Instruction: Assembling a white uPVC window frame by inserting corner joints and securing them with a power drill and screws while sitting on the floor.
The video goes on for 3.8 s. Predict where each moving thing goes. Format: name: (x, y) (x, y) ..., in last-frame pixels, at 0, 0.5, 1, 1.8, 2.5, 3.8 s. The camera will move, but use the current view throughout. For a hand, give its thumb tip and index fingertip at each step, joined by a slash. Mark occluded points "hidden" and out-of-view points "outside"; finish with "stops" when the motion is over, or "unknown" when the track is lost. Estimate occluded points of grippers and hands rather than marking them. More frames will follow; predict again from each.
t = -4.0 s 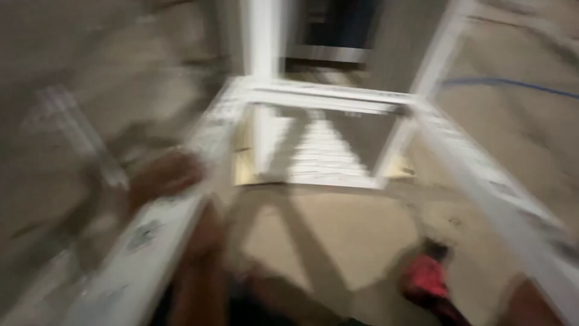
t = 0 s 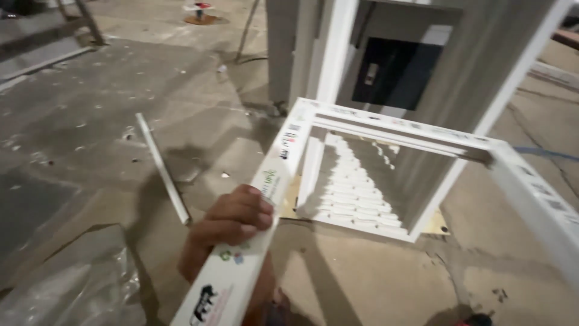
white uPVC window frame: hidden (394, 206) (371, 264) (347, 281) (336, 284) (339, 281)

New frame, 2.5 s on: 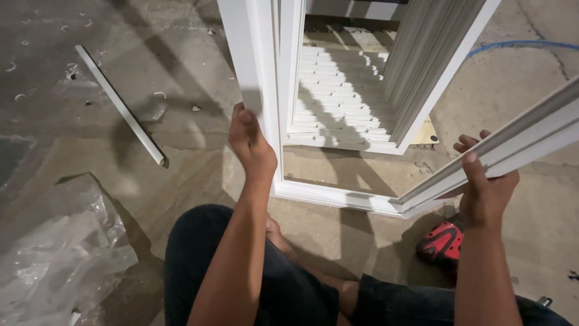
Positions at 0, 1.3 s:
left hand: (244, 114)/(264, 112) (225, 130)/(234, 142)
right hand: (469, 155)/(487, 135) (490, 170)/(479, 141)

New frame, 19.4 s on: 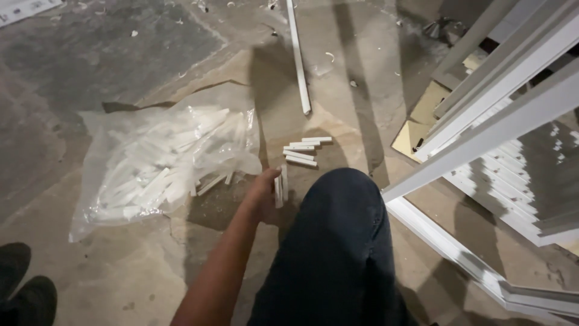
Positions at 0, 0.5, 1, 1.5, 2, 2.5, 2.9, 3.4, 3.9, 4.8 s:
white uPVC window frame: hidden hidden (466, 225) (477, 212) (512, 199) (493, 205) (488, 207) (484, 208) (487, 205) (456, 219)
short white plastic insert: (278, 190) (289, 146) hidden hidden hidden hidden hidden hidden hidden hidden
left hand: (277, 167)/(284, 168) (295, 141)/(297, 138) (487, 52)/(456, 30) (451, 71)/(451, 59) (478, 80)/(477, 78) (472, 86)/(469, 87) (475, 89)/(467, 103) (475, 90)/(466, 107) (466, 86)/(468, 93) (315, 122)/(310, 118)

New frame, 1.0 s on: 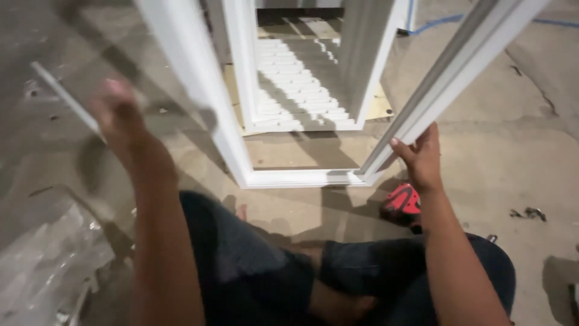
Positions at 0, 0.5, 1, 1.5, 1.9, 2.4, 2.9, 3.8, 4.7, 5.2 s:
white uPVC window frame: (308, 178) (303, 165) (291, 154) (288, 166) (289, 169) (288, 170) (286, 168) (285, 190) stops
left hand: (134, 95)/(117, 82) (158, 107)/(163, 89) (179, 102)/(193, 90) (181, 107)/(198, 98) (187, 106)/(207, 111) (188, 107)/(208, 115) (178, 110)/(201, 103) (125, 212)/(121, 208) (61, 214)/(47, 212) (138, 265)/(136, 258)
right hand: (396, 138)/(416, 118) (410, 135)/(432, 108) (400, 131)/(420, 106) (400, 133)/(415, 113) (403, 134)/(417, 114) (409, 132)/(417, 117) (406, 132)/(416, 116) (387, 153)/(416, 112) (405, 136)/(413, 120) unknown

